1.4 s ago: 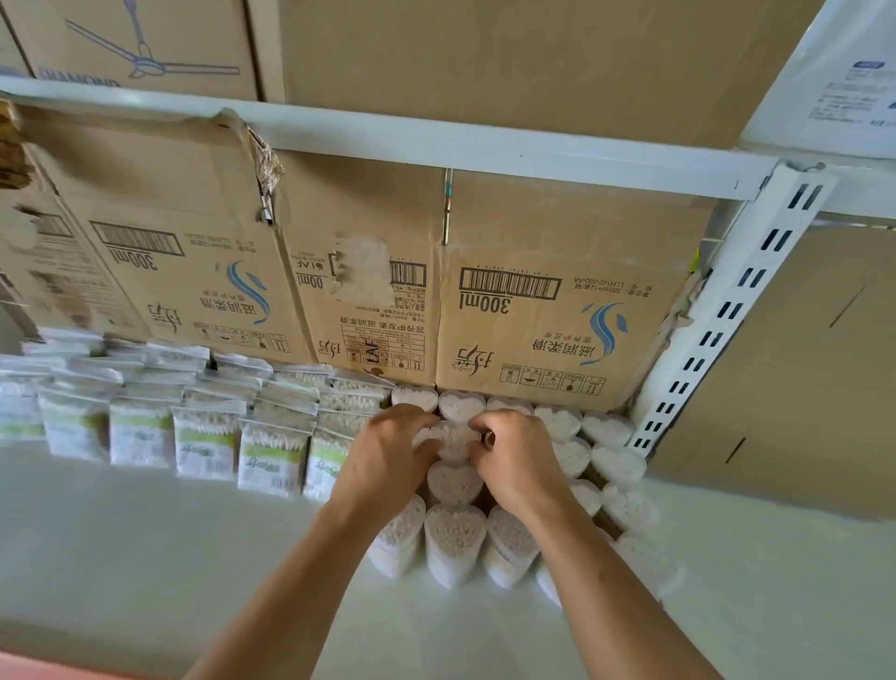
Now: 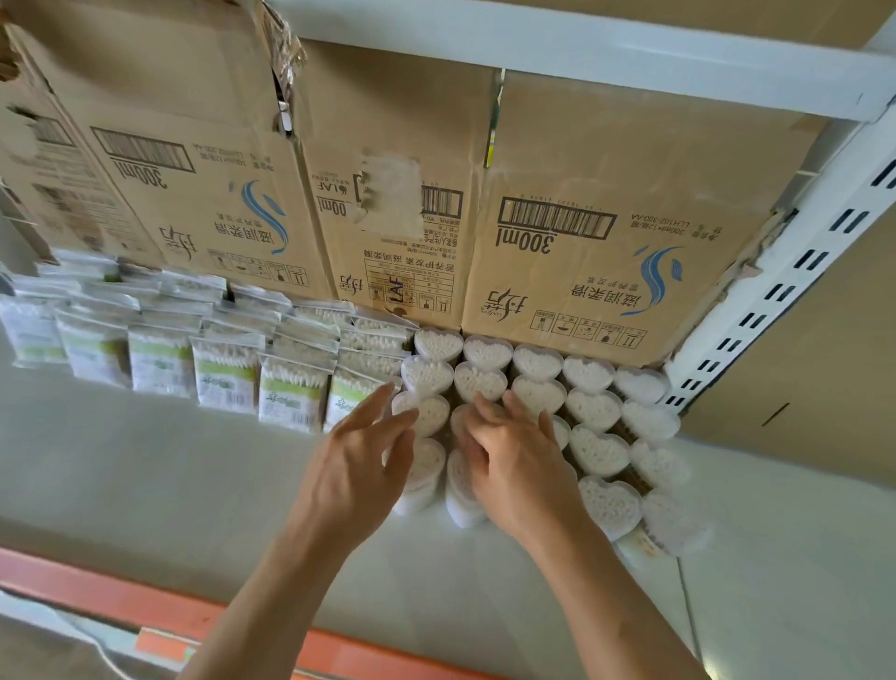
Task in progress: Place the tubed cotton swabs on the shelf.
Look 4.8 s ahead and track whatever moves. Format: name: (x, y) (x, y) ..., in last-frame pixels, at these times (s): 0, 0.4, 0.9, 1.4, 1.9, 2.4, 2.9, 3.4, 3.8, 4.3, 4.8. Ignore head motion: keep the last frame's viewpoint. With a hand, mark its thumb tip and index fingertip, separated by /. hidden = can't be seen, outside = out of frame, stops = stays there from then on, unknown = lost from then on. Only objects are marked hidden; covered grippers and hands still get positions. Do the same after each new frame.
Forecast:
heart-shaped cotton swab tube: (664, 529) (664, 529) (664, 529) (664, 529) (692, 541) (677, 530) (675, 527) (703, 546) (690, 540) (680, 537) (665, 532)
left hand: (408, 432)/(418, 415) (466, 446)/(468, 426) (539, 464)/(533, 428) (613, 491)/(583, 430) (643, 530)/(617, 465) (582, 527)/(613, 483) (592, 528)/(605, 483) (571, 496)/(551, 440) (523, 472)/(492, 417) (477, 522)/(366, 423) (460, 510)/(368, 431)
right hand: (461, 430)/(454, 406) (498, 435)/(500, 404) (592, 450)/(586, 401) (656, 446)/(657, 402) (658, 579)/(684, 469) (631, 553)/(660, 469) (638, 554)/(655, 479) (689, 496)/(691, 464) (678, 474)/(686, 455) (674, 517)/(695, 470) (604, 536)/(677, 494)

